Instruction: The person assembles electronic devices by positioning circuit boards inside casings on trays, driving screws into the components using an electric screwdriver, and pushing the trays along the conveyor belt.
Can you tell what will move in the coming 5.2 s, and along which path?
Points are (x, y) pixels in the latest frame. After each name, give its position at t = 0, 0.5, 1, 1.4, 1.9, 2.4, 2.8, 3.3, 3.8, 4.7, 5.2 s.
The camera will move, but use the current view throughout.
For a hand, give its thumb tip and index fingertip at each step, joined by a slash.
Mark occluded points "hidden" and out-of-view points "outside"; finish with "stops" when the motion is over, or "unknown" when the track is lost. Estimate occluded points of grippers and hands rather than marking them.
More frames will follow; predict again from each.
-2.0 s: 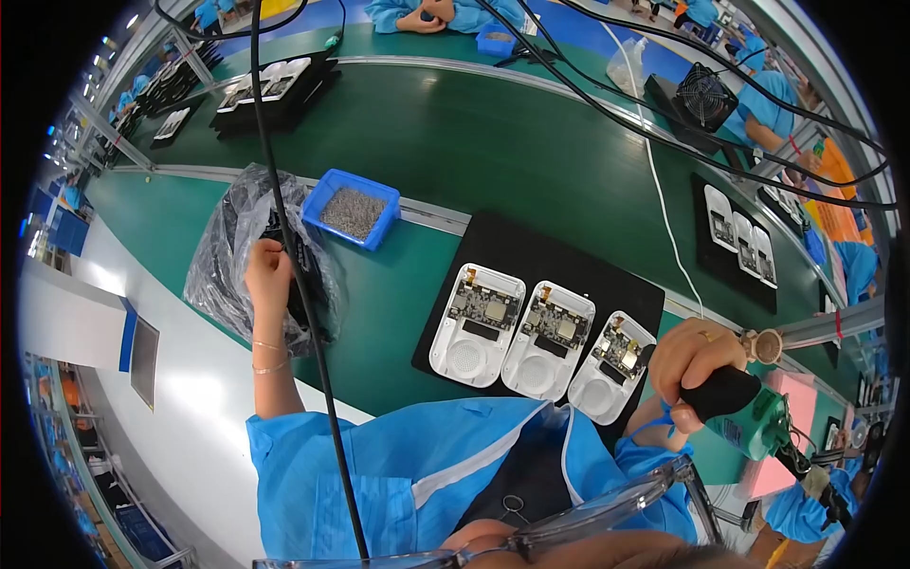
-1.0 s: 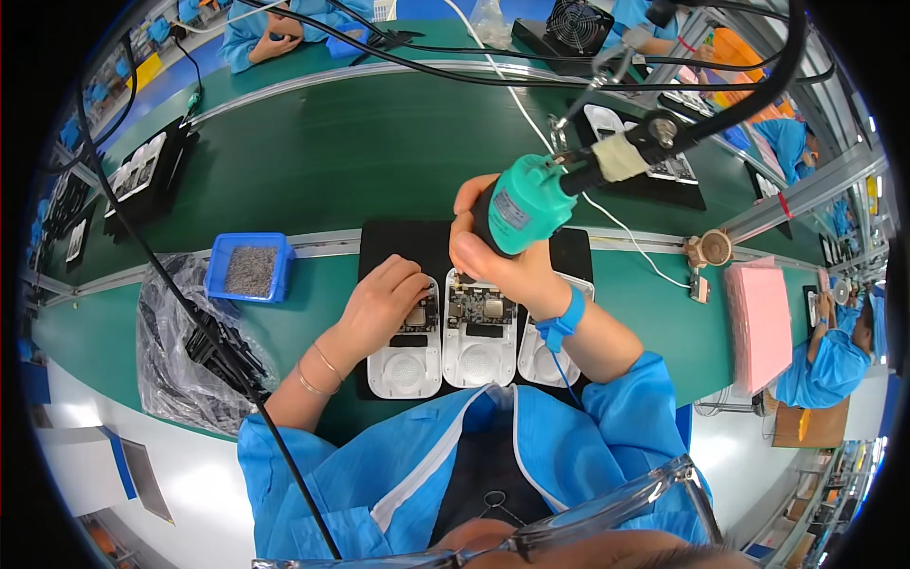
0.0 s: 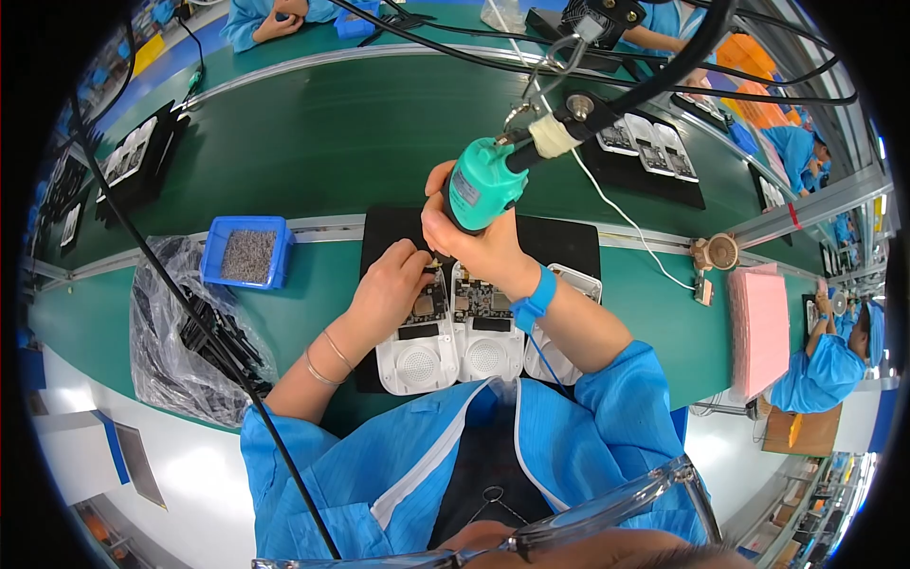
green and black electric screwdriver: (478, 188) (462, 183) (656, 228) (657, 248) (651, 245) (646, 239) (682, 250) (714, 264) (703, 288) (718, 298) (689, 250)
white casing with circuit board: (488, 324) (488, 324) (488, 324) (488, 324) (486, 292) (480, 303) stops
black plastic strip: hidden hidden hidden hidden hidden hidden hidden hidden hidden (193, 316) (175, 293)
left hand: (429, 279)/(426, 265) (429, 278)/(429, 262) (442, 225)/(440, 191) (474, 278)/(471, 241) (467, 243)/(463, 232) (412, 232)/(407, 209) (261, 234)/(255, 236) (409, 261)/(413, 250) (516, 313)/(512, 305) (223, 303)/(215, 300) (181, 296)/(176, 296)
right hand: (424, 216)/(432, 189) (416, 218)/(423, 193) (609, 227)/(622, 206) (619, 255)/(626, 238) (613, 252)/(621, 239) (603, 252)/(613, 230) (618, 263)/(633, 224) (677, 281)/(661, 233) (673, 321)/(659, 264) (678, 332)/(672, 271) (617, 256)/(626, 217)

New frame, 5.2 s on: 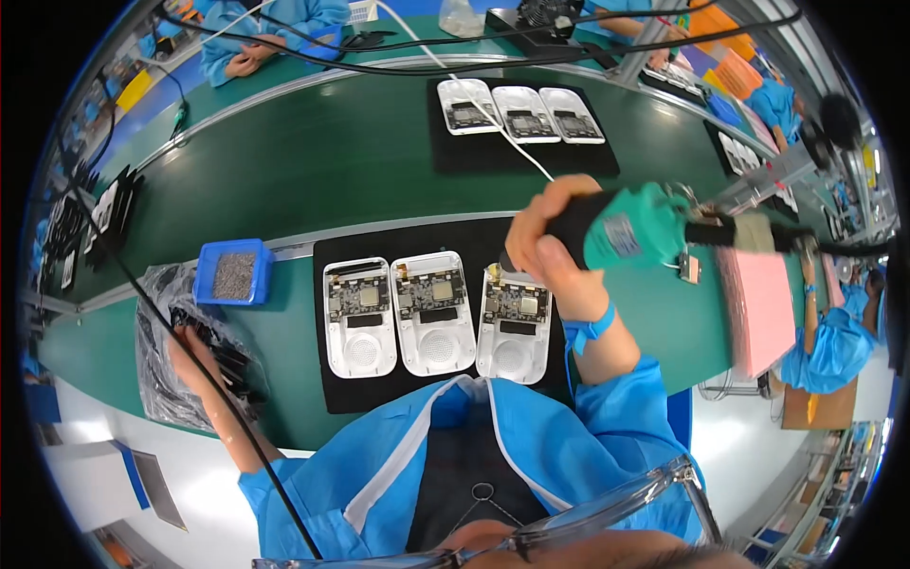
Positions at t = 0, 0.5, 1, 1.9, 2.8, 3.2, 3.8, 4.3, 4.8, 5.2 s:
green and black electric screwdriver: (619, 230) (524, 178) (507, 178) (618, 163) (676, 204) (689, 211) (649, 208) (650, 230) (658, 222) (647, 223)
black plastic strip: (181, 324) (441, 263) (446, 260) (457, 259) (439, 260) stops
left hand: (187, 327)/(183, 328) (443, 274)/(441, 263) (448, 268)/(451, 250) (456, 267)/(463, 247) (236, 257)/(227, 249) (238, 269)/(234, 266) (358, 260)/(364, 251) (495, 310)/(486, 302) (228, 331)/(227, 329) (246, 367)/(244, 350)
right hand: (529, 251)/(538, 207) (468, 200)/(475, 174) (452, 206)/(461, 179) (542, 163)/(549, 142) (607, 202)/(612, 164) (613, 214)/(625, 175) (573, 227)/(576, 190) (591, 264)/(579, 211) (609, 240)/(599, 204) (590, 250)/(579, 205)

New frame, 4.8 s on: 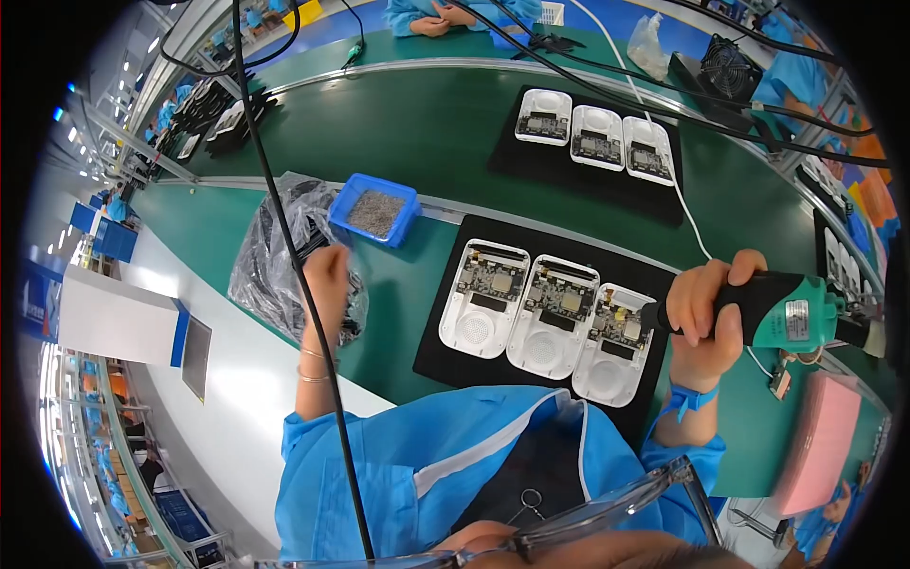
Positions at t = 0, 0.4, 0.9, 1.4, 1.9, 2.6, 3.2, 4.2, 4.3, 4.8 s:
green and black electric screwdriver: (775, 312) (766, 309) (787, 286) (756, 268) (739, 254) (731, 251) (720, 247) (736, 291) (743, 284) (721, 305)
black plastic strip: hidden (330, 269) (312, 238) (684, 316) (687, 310) (686, 311) (679, 307) (625, 300) stops
left hand: (342, 254)/(342, 252) (343, 293)/(348, 277) (313, 241)/(318, 235) (630, 313)/(638, 304) (637, 310)/(646, 299) (640, 311)/(649, 301) (640, 311)/(648, 299) (369, 211)/(368, 207) (372, 212)/(370, 209) (441, 214)/(444, 209)
right hand: (732, 311)/(733, 275) (714, 314)/(716, 269) (739, 272)/(740, 245) (707, 264)/(720, 244) (695, 259)/(705, 240) (687, 256)/(697, 239) (674, 254)/(686, 244) (674, 284)/(697, 267) (673, 284)/(697, 255) (640, 312)/(663, 266)

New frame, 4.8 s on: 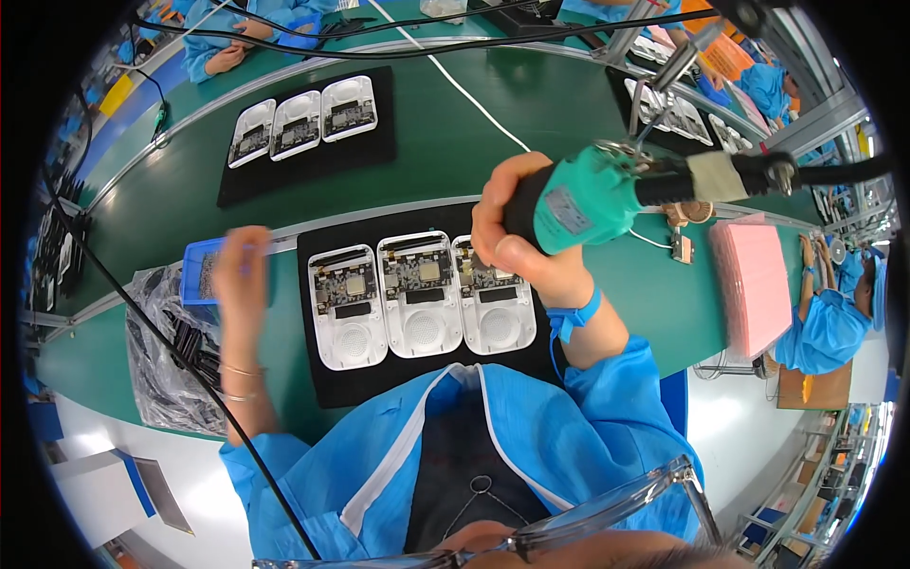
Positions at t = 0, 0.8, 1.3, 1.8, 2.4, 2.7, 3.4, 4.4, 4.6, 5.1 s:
green and black electric screwdriver: (572, 203) (593, 227) (602, 223) (586, 208) (521, 180) (504, 184) (565, 191) (505, 192) (503, 188) (477, 215)
left hand: (264, 252)/(265, 246) (449, 303)/(443, 287) (453, 308)/(441, 294) (444, 300)/(444, 272) (482, 341)/(478, 288) (482, 342)/(478, 289) (471, 339)/(473, 294) (217, 260)/(215, 260) (207, 259)/(206, 256) (404, 300)/(395, 293)
right hand: (483, 253)/(488, 194) (507, 272)/(505, 216) (526, 269)/(522, 214) (492, 233)/(503, 188) (452, 201)/(464, 174) (442, 206)/(455, 176) (488, 219)/(494, 167) (458, 230)/(457, 184) (459, 224)/(462, 164) (431, 272)/(411, 201)

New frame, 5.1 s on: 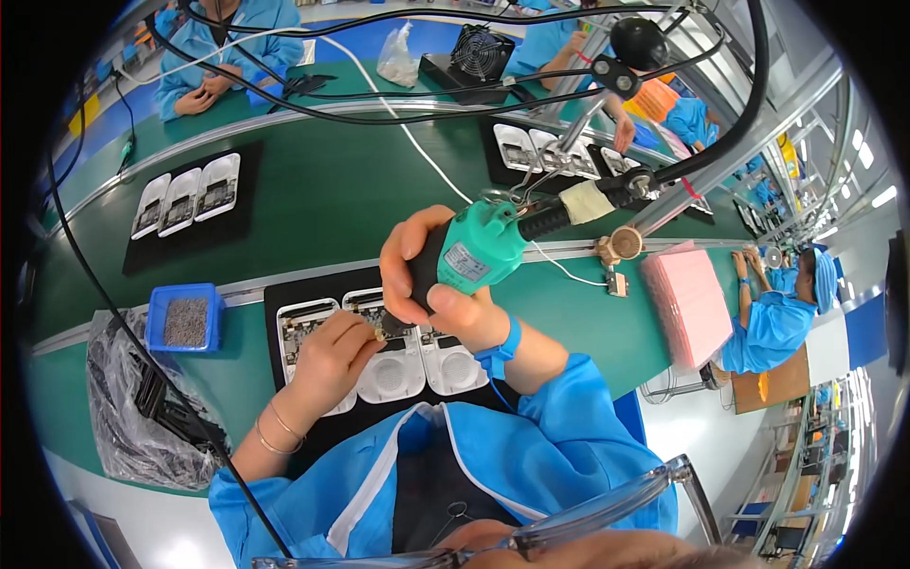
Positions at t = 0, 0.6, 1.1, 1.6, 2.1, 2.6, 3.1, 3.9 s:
green and black electric screwdriver: (469, 252) (496, 255) (433, 222) (376, 222) (320, 220) (403, 210) (351, 242) (382, 207)
left hand: (378, 348)/(371, 340) (380, 355)/(376, 344) (388, 372)/(379, 328) (404, 380)/(383, 331) unknown
right hand: (434, 299)/(411, 242) (473, 302)/(436, 253) (374, 257)/(382, 214) (332, 250)/(335, 220) (288, 261)/(297, 236) (341, 257)/(345, 213) (317, 280)/(320, 252) (328, 248)/(333, 219)

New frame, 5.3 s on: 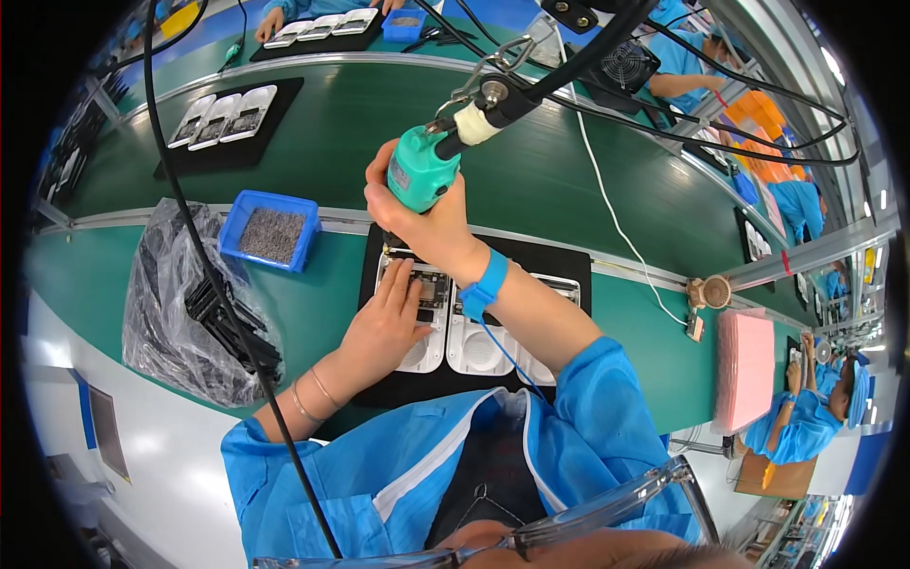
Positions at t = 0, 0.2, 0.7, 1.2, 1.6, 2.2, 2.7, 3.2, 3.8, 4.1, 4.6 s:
green and black electric screwdriver: (419, 171) (417, 170) (399, 174) (385, 197) (708, 245) (757, 324) (709, 282) (684, 290) (674, 270) stops
left hand: (425, 332)/(413, 286) (427, 333)/(413, 287) (426, 334)/(412, 286) (432, 339)/(421, 291) (416, 332)/(411, 286) (307, 216)/(307, 206) (319, 276)/(317, 275) (262, 212)/(262, 208) (237, 210)/(235, 207) (245, 214)/(239, 212) (248, 212)/(245, 208)
right hand: (370, 195)/(376, 169) (368, 196)/(374, 168) (353, 197)/(359, 178) (348, 218)/(351, 205) (657, 250)/(652, 210) (730, 329)/(722, 283) (676, 290)/(679, 254) (652, 316)/(663, 278) (636, 291)/(649, 258) stops

